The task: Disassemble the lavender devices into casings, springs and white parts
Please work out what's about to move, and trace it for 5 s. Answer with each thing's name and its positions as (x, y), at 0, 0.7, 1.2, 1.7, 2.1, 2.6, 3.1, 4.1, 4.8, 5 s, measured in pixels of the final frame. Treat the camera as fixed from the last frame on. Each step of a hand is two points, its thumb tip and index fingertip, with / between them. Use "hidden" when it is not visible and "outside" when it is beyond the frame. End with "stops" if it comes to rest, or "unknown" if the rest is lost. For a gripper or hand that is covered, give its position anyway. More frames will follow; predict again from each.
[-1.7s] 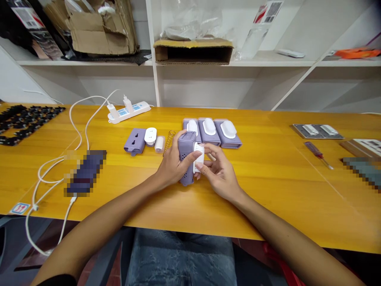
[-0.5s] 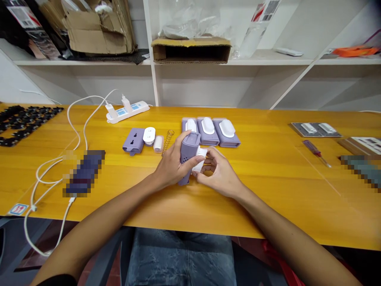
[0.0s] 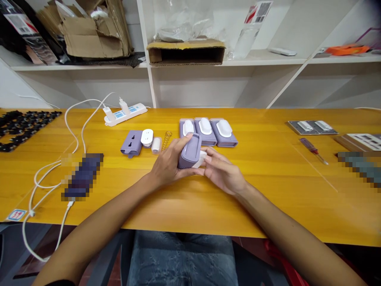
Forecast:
lavender casing with keyhole slots: (189, 152) (193, 152) (191, 150) (190, 150) (190, 149) (184, 151) (184, 153) (184, 157) stops
white ribbed oval insert: (201, 158) (206, 156) (205, 156) (206, 155) (210, 154) (204, 154) (203, 155) (205, 159) (201, 159) (210, 153)
lavender end cap with round hole: hidden hidden hidden hidden hidden (184, 177) (184, 179) (185, 183) (187, 187) (187, 184)
left hand: (201, 180)/(191, 137) (203, 179)/(192, 133) (201, 175)/(188, 132) (201, 175)/(187, 131) (201, 171)/(188, 132) (197, 155)/(183, 129) (198, 153)/(184, 132) (193, 144)/(185, 127) (191, 147)/(187, 132) (184, 142)/(182, 129)
right hand: (203, 157)/(198, 154) (201, 155)/(197, 152) (199, 154)/(200, 154) (200, 154)/(200, 155) (201, 154)/(201, 156) (192, 163)/(194, 155) (193, 158)/(198, 165) (198, 157)/(203, 169) (202, 158)/(204, 169) (209, 153)/(210, 164)

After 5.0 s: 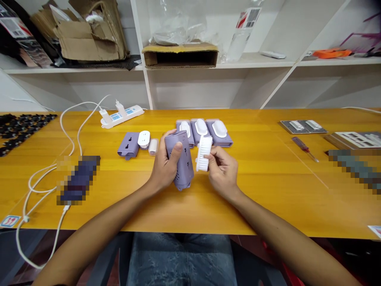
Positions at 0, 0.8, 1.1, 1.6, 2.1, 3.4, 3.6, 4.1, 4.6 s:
lavender casing with keyhole slots: (180, 157) (165, 146) (172, 152) (186, 157) (188, 161) (183, 145) stops
white ribbed oval insert: (204, 153) (190, 169) stops
lavender end cap with round hole: (183, 184) (172, 168) (178, 178) hidden hidden (205, 150) (205, 151) (204, 149) (204, 153)
left hand: (179, 143)/(177, 131) (163, 135)/(158, 122) (169, 144)/(168, 129) (198, 181)/(187, 140) (194, 174)/(193, 147) (176, 143)/(169, 132) (177, 145)/(166, 129) (177, 144)/(166, 129) (177, 144)/(169, 126)
right hand: (204, 153)/(206, 164) (192, 165)/(196, 170) (192, 161)/(192, 159) (202, 161)/(201, 145) (202, 163)/(192, 153) (203, 153)/(204, 150) (203, 153)/(202, 150) stops

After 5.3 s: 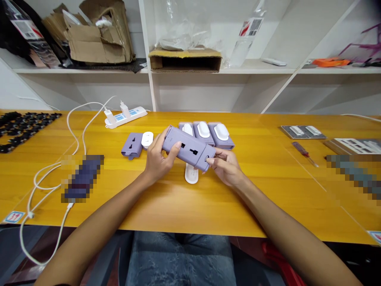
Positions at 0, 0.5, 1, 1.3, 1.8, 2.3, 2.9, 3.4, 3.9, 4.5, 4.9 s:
lavender casing with keyhole slots: (184, 146) (183, 146) (183, 145) (183, 145) (181, 144) (182, 145) (181, 146) (181, 145) (181, 144) (174, 138) (170, 136)
lavender end cap with round hole: (207, 157) (206, 157) (206, 157) (207, 156) (206, 153) (206, 154) (206, 154) (206, 154) (206, 153) (216, 148) (229, 143)
metal coil spring: hidden hidden hidden hidden hidden hidden hidden hidden hidden (203, 149) (210, 144)
left hand: (179, 144)/(174, 128) (179, 144)/(174, 128) (177, 143)/(172, 127) (176, 141)/(171, 126) (176, 141)/(171, 127) (178, 143)/(169, 132) (178, 143)/(170, 133) (179, 143)/(171, 130) (178, 143)/(173, 131) (169, 133)/(162, 147) (164, 130)/(160, 144)
right hand: (205, 160)/(203, 157) (204, 160)/(205, 158) (204, 159)/(204, 158) (206, 158)/(206, 157) (207, 155)/(207, 155) (207, 155)/(206, 154) (206, 155)/(206, 154) (206, 155)/(205, 154) (207, 154)/(207, 154) (219, 148)/(212, 144) (234, 139)/(225, 136)

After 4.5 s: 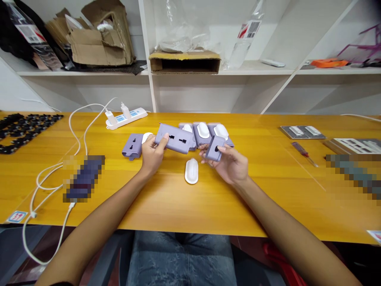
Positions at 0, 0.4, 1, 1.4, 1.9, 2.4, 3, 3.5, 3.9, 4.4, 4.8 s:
lavender casing with keyhole slots: (174, 139) (170, 136) (172, 157) (176, 174) (179, 184) stops
lavender end cap with round hole: (215, 149) (228, 143) (240, 142) (238, 142) (233, 143) (225, 155) (212, 181) (210, 189) (210, 189) (211, 186) (212, 186)
metal coil spring: (202, 149) (210, 144) (222, 145) (219, 145) (214, 149) (200, 153) (194, 160) (200, 171) (204, 173) (203, 163) (204, 162)
small lavender spring plate: hidden (189, 146) (200, 152) (197, 153) (193, 160) (182, 150) (184, 149) (191, 153) (197, 154) stops
left hand: (169, 134)/(163, 148) (164, 131)/(160, 145) (168, 144)/(159, 148) (176, 157)/(164, 161) (190, 166)/(188, 152) (189, 151)/(186, 143) (191, 150)/(189, 143) (194, 157)/(197, 151) (195, 161)/(201, 152) (198, 165)/(200, 156) (198, 165)/(200, 158)
right hand: (219, 148)/(211, 145) (233, 140)/(224, 136) (245, 134)/(235, 138) (242, 134)/(232, 139) (238, 135)/(226, 140) (235, 135)/(210, 142) (206, 171)/(193, 160) (196, 169)/(197, 161) (199, 164)/(196, 158) (198, 163)/(197, 160) (198, 161)/(198, 161)

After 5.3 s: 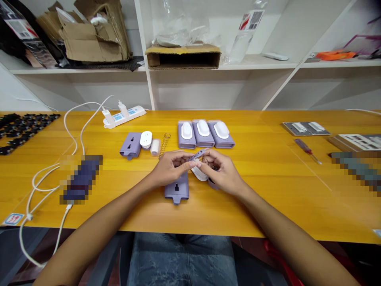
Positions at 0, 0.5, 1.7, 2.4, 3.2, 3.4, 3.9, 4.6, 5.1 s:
left hand: (199, 164)/(199, 160) (201, 166)/(197, 163) (198, 167)/(199, 156) (199, 170)/(200, 156) (198, 168)/(199, 155) (197, 167)/(199, 155) (199, 169)/(200, 157) (198, 171)/(198, 144) (199, 172)/(198, 150)
right hand: (194, 164)/(199, 162) (196, 164)/(197, 161) (198, 162)/(200, 170) (203, 161)/(205, 169) (203, 160)/(206, 166) (204, 160)/(208, 166) (201, 160)/(203, 168) (197, 163)/(201, 156) (196, 164)/(197, 157)

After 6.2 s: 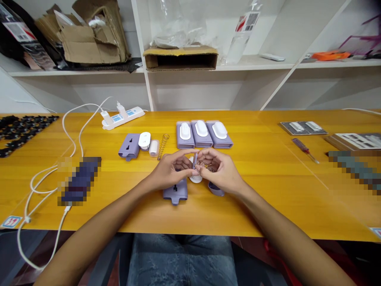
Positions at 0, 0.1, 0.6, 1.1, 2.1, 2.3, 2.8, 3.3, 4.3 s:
lavender end cap with round hole: (216, 189) (216, 189) hidden hidden hidden hidden hidden hidden (233, 178)
metal coil spring: (204, 166) (204, 166) (205, 166) (203, 169) (196, 173) (196, 173) (195, 172) (193, 172) (189, 169)
small lavender spring plate: (195, 160) (194, 160) (193, 157) (192, 162) (191, 168) (190, 167) (188, 170) (188, 171) (184, 169)
left hand: (199, 176)/(200, 153) (198, 175)/(199, 153) (197, 169)/(197, 151) (196, 179)/(196, 155) (194, 159)/(190, 173) (192, 156)/(188, 175) (195, 152)/(187, 181) (197, 154)/(196, 160) (198, 159)/(192, 169)
right hand: (194, 170)/(197, 160) (194, 170)/(197, 160) (194, 168)/(194, 162) (193, 170)/(192, 167) (194, 171)/(189, 167) (194, 171)/(190, 168) (193, 174)/(187, 169) (193, 174)/(188, 176) (190, 175)/(190, 178)

